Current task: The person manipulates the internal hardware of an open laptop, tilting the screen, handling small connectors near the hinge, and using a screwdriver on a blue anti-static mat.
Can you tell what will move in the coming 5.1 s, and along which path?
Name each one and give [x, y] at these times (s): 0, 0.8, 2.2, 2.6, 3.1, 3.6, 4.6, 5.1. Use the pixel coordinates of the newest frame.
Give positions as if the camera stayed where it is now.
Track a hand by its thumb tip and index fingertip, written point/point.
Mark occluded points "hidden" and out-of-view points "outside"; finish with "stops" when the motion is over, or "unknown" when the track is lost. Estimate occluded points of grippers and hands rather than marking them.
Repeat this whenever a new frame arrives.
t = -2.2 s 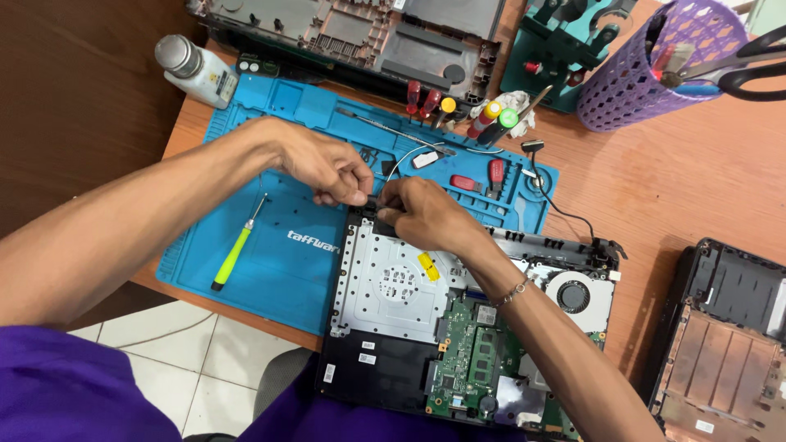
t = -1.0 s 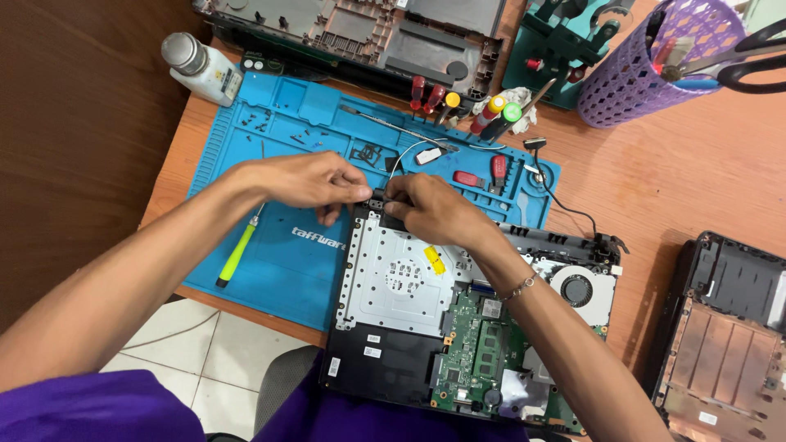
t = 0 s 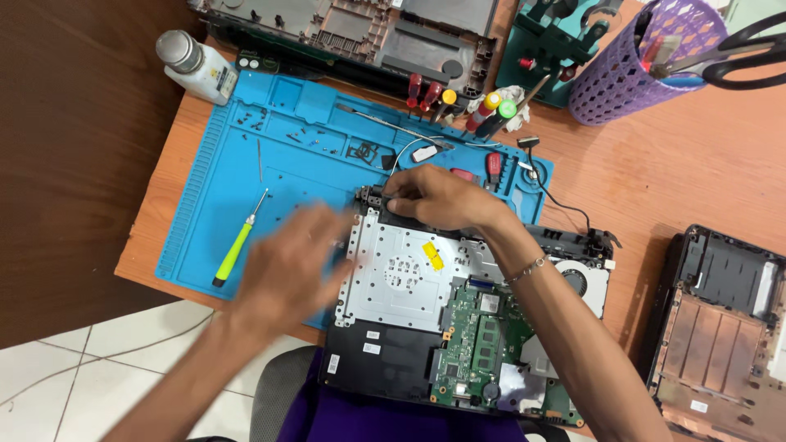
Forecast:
open laptop with exposed motherboard: [467, 313] [462, 306] [448, 288] [444, 290] [443, 294] [459, 306] stops
left hand: [364, 264]/[351, 221] [409, 403]/[406, 365] [438, 402]/[425, 355] [434, 410]/[431, 378] [432, 418]/[434, 395] [453, 431]/[450, 407] outside/[431, 405] [343, 205]/[354, 184]
right hand: [389, 207]/[386, 204] [408, 218]/[414, 191] [598, 383]/[635, 344] [602, 385]/[626, 344] [609, 385]/[631, 349] [607, 410]/[648, 370] [486, 429]/[492, 401] [475, 422]/[478, 397]

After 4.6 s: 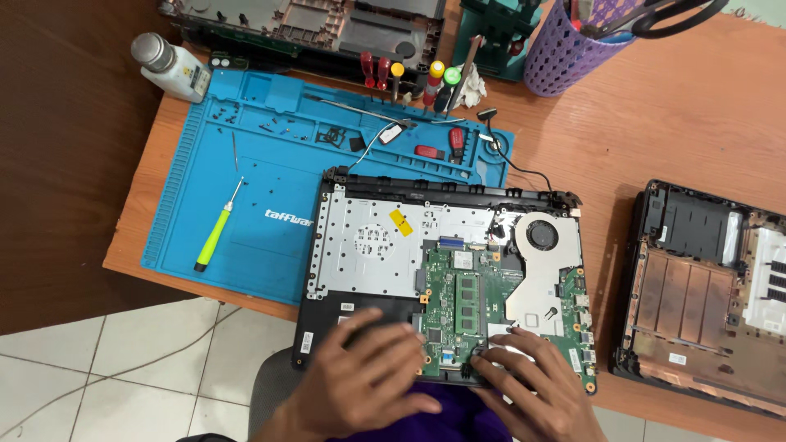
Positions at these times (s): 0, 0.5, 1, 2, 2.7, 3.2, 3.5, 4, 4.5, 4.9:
left hand: [432, 402]/[415, 358] [322, 183]/[332, 162] [312, 178]/[328, 164] [314, 185]/[319, 173] [290, 186]/[321, 173] [316, 175]/[317, 170] [321, 176]/[318, 172] [319, 174]/[320, 170] [317, 170]/[319, 169] [306, 177]/[326, 153]
right hand: [474, 387]/[477, 358] [465, 385]/[466, 360] [473, 393]/[473, 362] [464, 385]/[462, 354] [459, 383]/[459, 349] [435, 346]/[449, 303] [349, 201]/[356, 167] [339, 186]/[338, 164] [344, 186]/[342, 163] [350, 179]/[339, 162]

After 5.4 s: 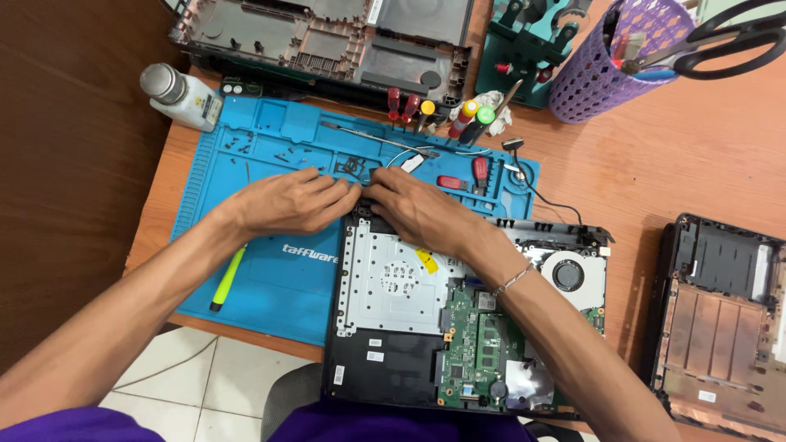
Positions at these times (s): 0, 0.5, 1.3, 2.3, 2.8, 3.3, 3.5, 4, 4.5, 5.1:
left hand: [330, 202]/[349, 185] [328, 201]/[339, 193] [341, 211]/[344, 203] [359, 266]/[337, 255] [338, 253]/[331, 261] [339, 213]/[351, 195] [337, 207]/[339, 201] [339, 204]/[338, 198] [337, 206]/[340, 199] [368, 431]/[378, 372]
right hand: [374, 214]/[368, 196] [376, 213]/[367, 194] [368, 220]/[366, 195] [393, 237]/[388, 211] [385, 226]/[386, 216] [365, 216]/[380, 201] [382, 205]/[378, 189] [379, 203]/[377, 187] [378, 205]/[375, 190] [425, 370]/[410, 272]

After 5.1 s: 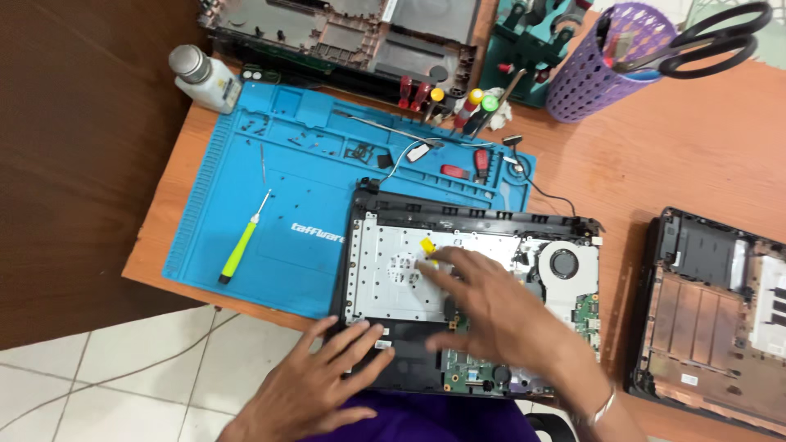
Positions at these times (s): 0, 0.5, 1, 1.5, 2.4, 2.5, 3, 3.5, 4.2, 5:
open laptop with exposed motherboard: [472, 295] [472, 302] [481, 316] [476, 314] [486, 315] [484, 316] [482, 317] [483, 318] [480, 316] [474, 310]
left hand: [373, 412]/[385, 354] [344, 370]/[363, 344] [345, 370]/[367, 346] [363, 411]/[362, 338] [360, 220]/[370, 196] [359, 223]/[369, 195] [359, 224]/[366, 194] [376, 185]/[360, 184] [379, 200]/[354, 192] [375, 197]/[356, 193]
right hand: [431, 353]/[418, 258] [449, 413]/[409, 339] [478, 431]/[426, 346] [469, 429]/[427, 346] [466, 419]/[430, 341] [458, 428]/[429, 343] [455, 425]/[427, 346] [453, 428]/[427, 344] [449, 420]/[426, 342] [452, 426]/[416, 347]

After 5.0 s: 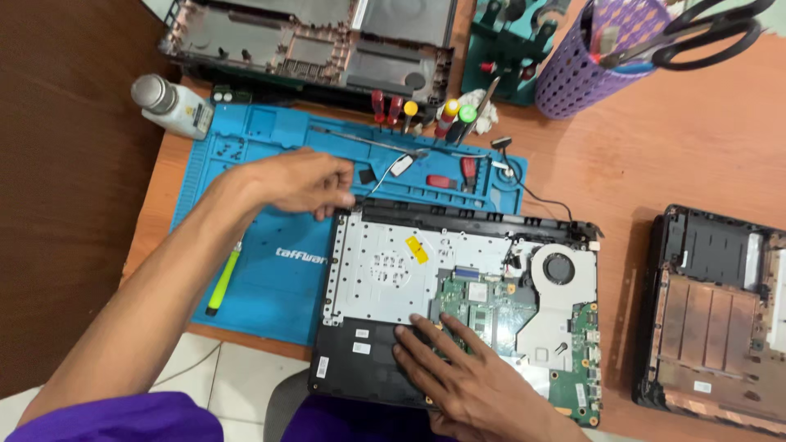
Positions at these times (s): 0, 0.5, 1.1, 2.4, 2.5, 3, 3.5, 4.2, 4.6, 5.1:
open laptop with exposed motherboard: [459, 309] [456, 308] [459, 313] [450, 308] [450, 307] [446, 296] [440, 291] [439, 291] [441, 290] [446, 295]
right hand: [442, 429]/[401, 350] [427, 423]/[402, 351] [431, 418]/[410, 367] [423, 412]/[402, 364] [426, 414]/[402, 365] [602, 218]/[607, 224] [591, 213]/[587, 230] [578, 223]/[583, 226] [591, 223]/[588, 223] [591, 233]/[575, 231]

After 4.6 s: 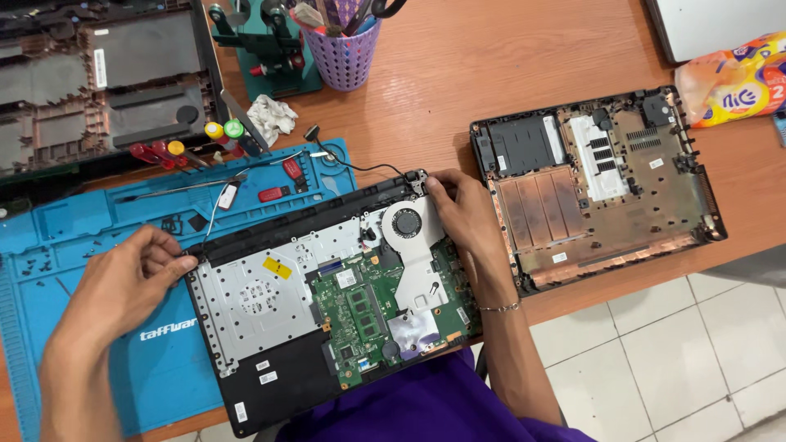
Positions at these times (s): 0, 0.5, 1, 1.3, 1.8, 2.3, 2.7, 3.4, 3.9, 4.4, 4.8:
open laptop with exposed motherboard: [334, 297] [342, 299] [343, 298] [344, 291] [343, 283] [337, 285] [343, 283] [346, 283] [335, 286] stops
lime green screwdriver: [102, 378] [102, 378] [102, 378] [102, 378] [102, 378] [102, 378] [102, 378] [102, 378] [100, 389] [79, 391] [75, 353]
left hand: [191, 264]/[172, 257] [194, 257]/[183, 255] [183, 254]/[180, 250] [193, 242]/[190, 240] [194, 226]/[190, 223] [194, 228]/[187, 227] [196, 228]/[188, 223] [180, 267]/[172, 257] [103, 403]/[80, 405] [72, 412]/[74, 411] [57, 374]/[63, 368]
right hand: [430, 181]/[433, 179] [436, 188]/[427, 190] [439, 190]/[429, 188] [433, 196]/[431, 188] [433, 189]/[430, 180] [443, 183]/[429, 181] [440, 176]/[438, 174] [427, 192]/[443, 178] [304, 258]/[299, 228] [240, 296]/[230, 270] [228, 302]/[218, 270]

